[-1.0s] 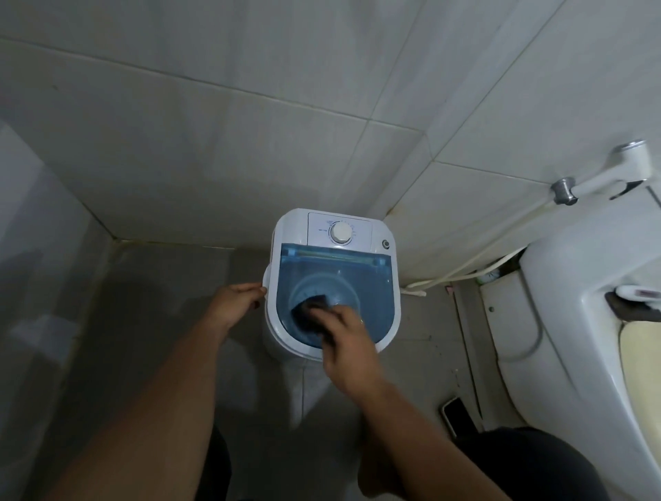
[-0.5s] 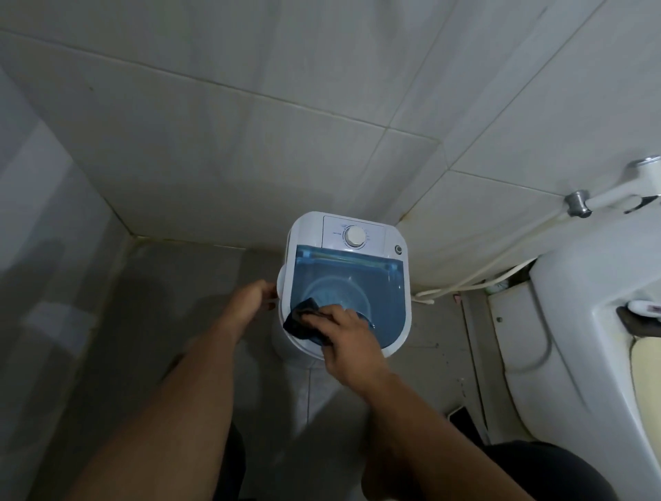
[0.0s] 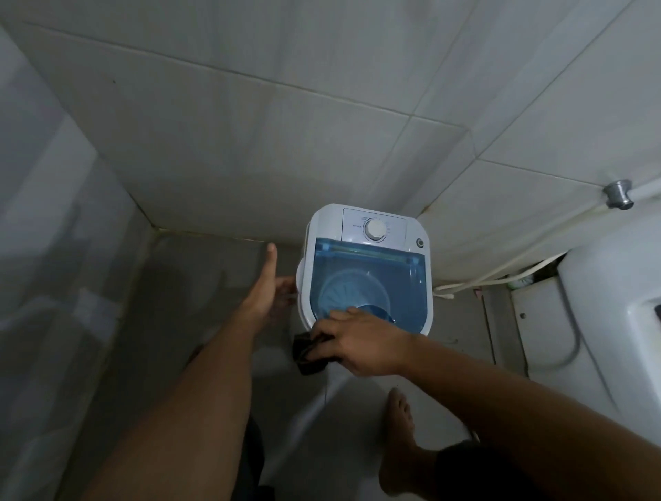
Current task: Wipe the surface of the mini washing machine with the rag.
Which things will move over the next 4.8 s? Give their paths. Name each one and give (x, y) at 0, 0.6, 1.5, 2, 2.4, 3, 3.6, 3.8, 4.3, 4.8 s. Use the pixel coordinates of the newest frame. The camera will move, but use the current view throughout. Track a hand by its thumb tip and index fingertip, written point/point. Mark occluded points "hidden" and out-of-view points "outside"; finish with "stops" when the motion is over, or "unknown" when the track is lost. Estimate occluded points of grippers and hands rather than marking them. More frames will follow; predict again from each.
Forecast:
dark plaid rag: (310, 352) (322, 372) (303, 282) (298, 314) (308, 216) (396, 301) (306, 335) (282, 348) (319, 328) (433, 293)
left hand: (272, 244)/(314, 284) (266, 243)/(310, 283) (267, 265)/(283, 275) (271, 285)/(298, 282) (274, 263)/(300, 279) (276, 247)/(305, 281) (268, 244)/(299, 278) (249, 240)/(289, 276) (270, 243)/(302, 282) (274, 244)/(305, 281)
right hand: (333, 355)/(306, 351) (349, 372)/(322, 370) (338, 293)/(315, 270) (327, 318)/(303, 298) (331, 242)/(316, 214) (414, 330)/(413, 290) (324, 380)/(308, 334) (313, 384)/(291, 338) (330, 369)/(321, 324) (428, 318)/(443, 288)

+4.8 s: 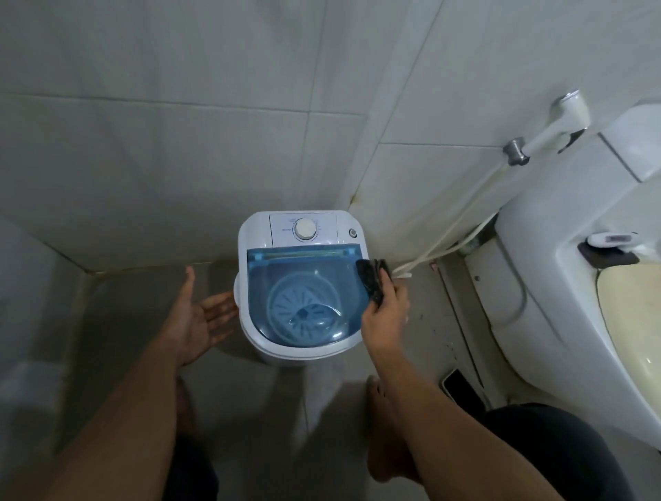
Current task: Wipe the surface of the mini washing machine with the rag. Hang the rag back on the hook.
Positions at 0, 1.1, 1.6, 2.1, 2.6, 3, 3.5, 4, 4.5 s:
dark plaid rag: (372, 279) (243, 273) (229, 237) (278, 380) (403, 329) hidden hidden hidden hidden
left hand: (196, 267)/(242, 296) (175, 267)/(238, 293) (165, 272)/(230, 293) (198, 289)/(228, 306) (344, 315)/(349, 276) unknown
right hand: (372, 304)/(380, 272) (264, 299)/(246, 267) (254, 259)/(232, 231) (304, 396)/(269, 362) (454, 275)/(426, 267) unknown

